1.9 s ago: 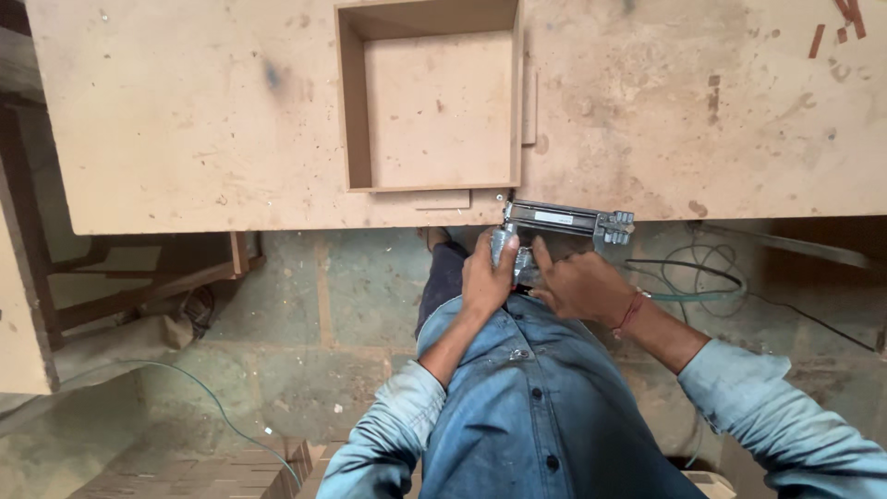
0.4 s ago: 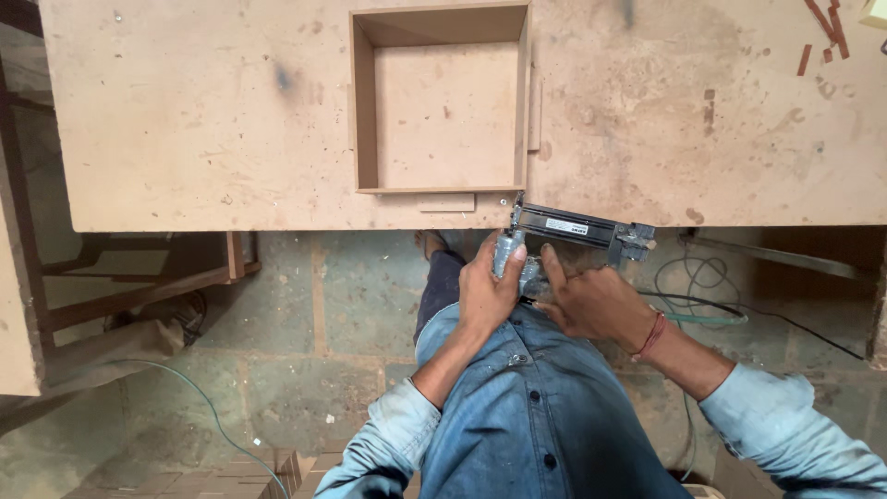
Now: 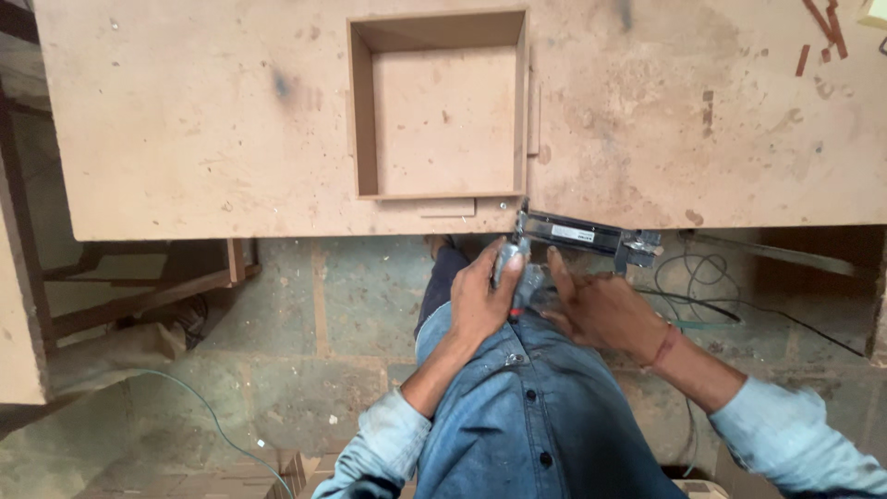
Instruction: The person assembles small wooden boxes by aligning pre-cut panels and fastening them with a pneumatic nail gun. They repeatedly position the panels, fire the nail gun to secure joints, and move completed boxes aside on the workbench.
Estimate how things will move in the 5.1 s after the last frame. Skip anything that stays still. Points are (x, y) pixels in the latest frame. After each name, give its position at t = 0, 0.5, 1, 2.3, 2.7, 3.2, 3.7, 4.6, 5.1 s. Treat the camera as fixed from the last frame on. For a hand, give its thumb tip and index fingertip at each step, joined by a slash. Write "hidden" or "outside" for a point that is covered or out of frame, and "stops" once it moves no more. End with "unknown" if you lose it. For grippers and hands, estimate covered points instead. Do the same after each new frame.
grey pneumatic nail gun with red cap: (568, 256) (638, 224) (635, 58) (577, 76) (579, 80) (583, 80) (582, 86) outside outside
left hand: (518, 258)/(507, 239) (549, 212)/(526, 197) (526, 12)/(483, 18) (515, 19)/(502, 30) (515, 41)/(481, 18) (513, 38)/(485, 22) (512, 35)/(482, 20) (543, 70)/(482, 40) (547, 77)/(487, 44)
right hand: (552, 317)/(559, 253) (651, 274)/(672, 193) (638, 66)/(632, 66) (591, 89)/(583, 81) (595, 89)/(586, 89) (596, 90)/(591, 87) (594, 96)/(590, 91) outside outside

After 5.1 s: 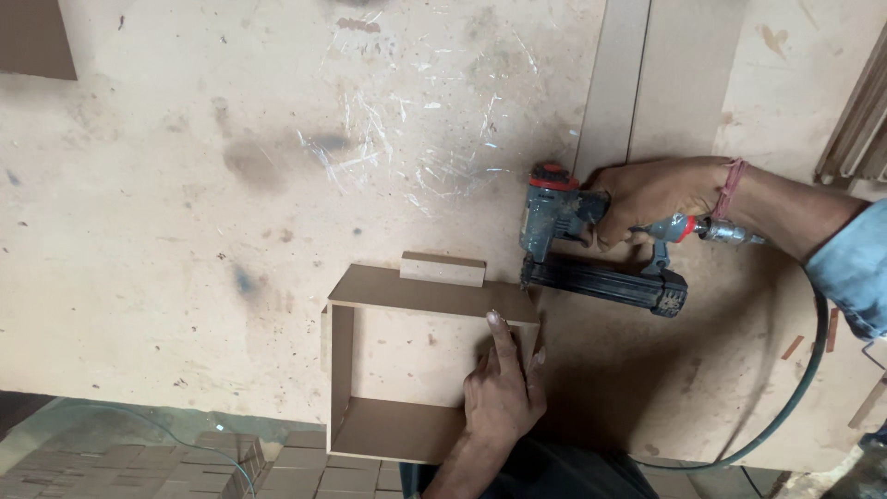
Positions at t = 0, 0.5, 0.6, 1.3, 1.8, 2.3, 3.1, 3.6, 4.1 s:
grey pneumatic nail gun with red cap: (590, 243) (601, 248) (603, 250) (620, 265) (638, 313) (641, 341) (412, 205) (392, 192) (400, 204)
left hand: (537, 360)/(483, 315) (538, 361)/(486, 315) (538, 361)/(486, 315) (541, 360)/(484, 311) (321, 280)/(331, 258) (350, 284)/(363, 263) (325, 276)/(332, 257) (338, 273)/(341, 259) (347, 280)/(330, 279)
right hand: (597, 250)/(600, 248) (615, 257)/(619, 251) (617, 259)/(624, 254) (651, 271)/(623, 255) (654, 358)/(668, 334) (640, 365)/(665, 353) (411, 216)/(414, 195) (395, 200)/(399, 190) (410, 208)/(414, 206)

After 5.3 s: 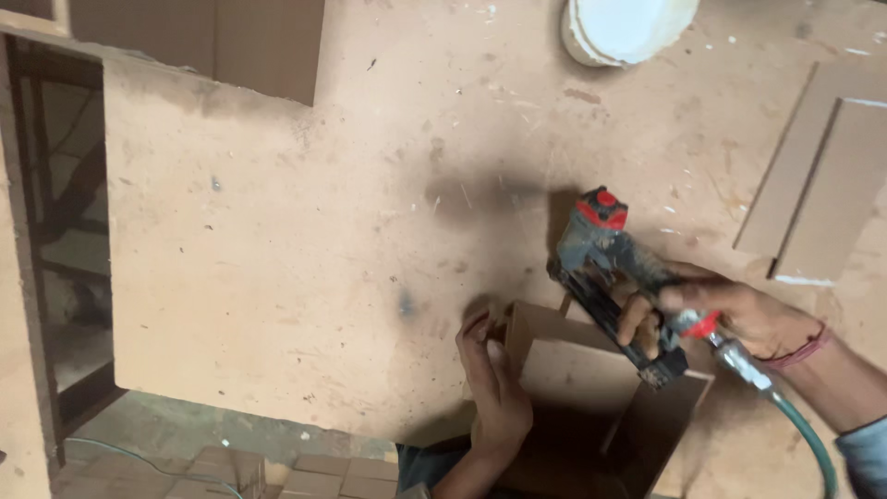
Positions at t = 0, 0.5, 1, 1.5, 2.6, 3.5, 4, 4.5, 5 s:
grey pneumatic nail gun with red cap: (618, 280) (481, 370) (446, 347) (443, 345) (443, 358) outside outside (554, 468) (555, 436)
left hand: (496, 347)/(492, 316) (428, 363)/(400, 311) (400, 308)/(421, 287) (394, 305)/(418, 286) (392, 309)/(407, 294) (471, 389)/(506, 376) (517, 402)/(564, 387) (602, 411)/(648, 444) (605, 417)/(659, 448)
right hand: (667, 295)/(638, 295) (436, 451)/(518, 371) (389, 367)/(455, 344) (387, 366)/(456, 342) (380, 383)/(459, 359) outside outside (556, 482)/(551, 458) (546, 451)/(549, 429)

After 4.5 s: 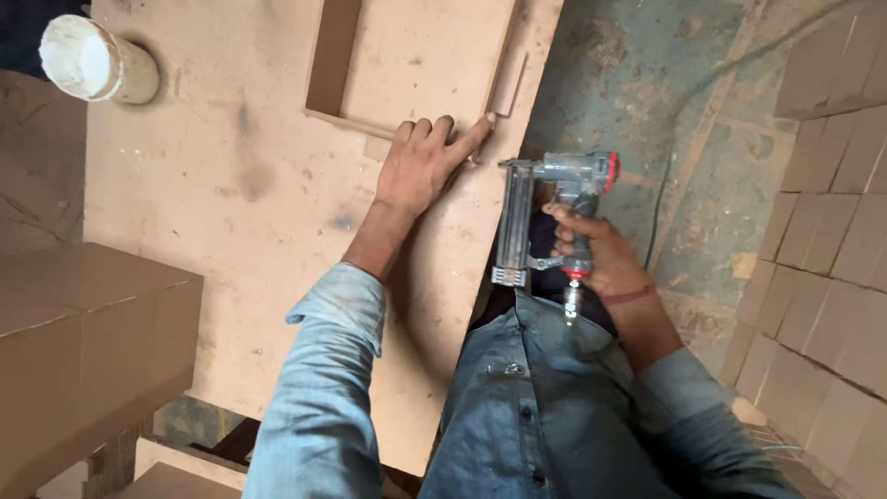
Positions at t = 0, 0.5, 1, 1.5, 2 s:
grey pneumatic nail gun with red cap: (552, 211) (531, 197) stops
left hand: (459, 153)/(492, 113) (464, 151)/(487, 103) (468, 156)/(484, 105) (453, 137)/(473, 111) (446, 143)/(463, 105)
right hand: (563, 215)/(547, 209) (537, 213)/(527, 200) (539, 216)/(529, 202) (533, 224)/(523, 208) (538, 225)/(529, 201)

